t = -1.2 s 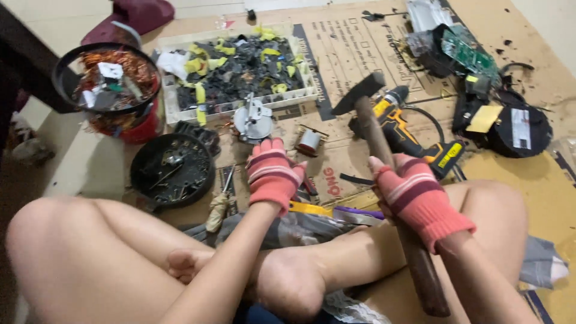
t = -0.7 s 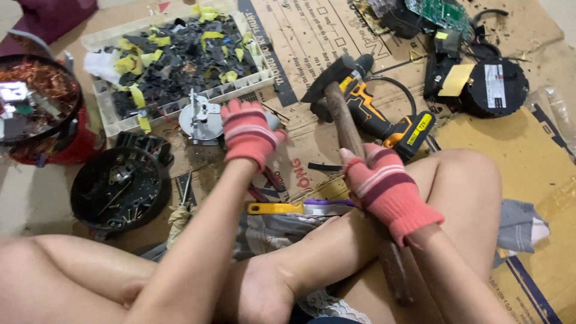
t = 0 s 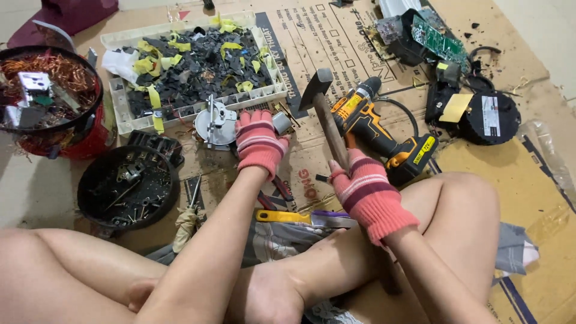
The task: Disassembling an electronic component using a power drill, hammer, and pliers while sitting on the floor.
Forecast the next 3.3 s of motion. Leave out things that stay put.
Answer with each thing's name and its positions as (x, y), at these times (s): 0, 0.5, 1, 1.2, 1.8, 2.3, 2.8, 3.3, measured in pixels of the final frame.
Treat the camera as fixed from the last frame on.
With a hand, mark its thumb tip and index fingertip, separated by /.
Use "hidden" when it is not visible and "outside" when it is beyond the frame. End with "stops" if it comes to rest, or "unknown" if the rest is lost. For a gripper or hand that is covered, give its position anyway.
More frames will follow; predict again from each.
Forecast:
hammer with wooden handle: (351, 178) (333, 175) (360, 167) (387, 200) (374, 219) (429, 280) stops
small transformer with copper coil: (283, 121) (273, 128) (273, 128) (273, 128) (282, 125) (257, 196) outside outside
left hand: (285, 140)/(267, 116) (254, 196)/(236, 181) (255, 202)/(241, 196) (264, 191)/(251, 181) (290, 140)/(277, 111) (274, 199)/(243, 159) outside/(170, 260) outside
right hand: (327, 164)/(342, 162) (304, 151)/(323, 160) (342, 142)/(370, 142) (353, 182)/(368, 179) (380, 188)/(386, 184) (271, 196)/(274, 152) (259, 271)/(248, 240) (290, 273)/(261, 268)

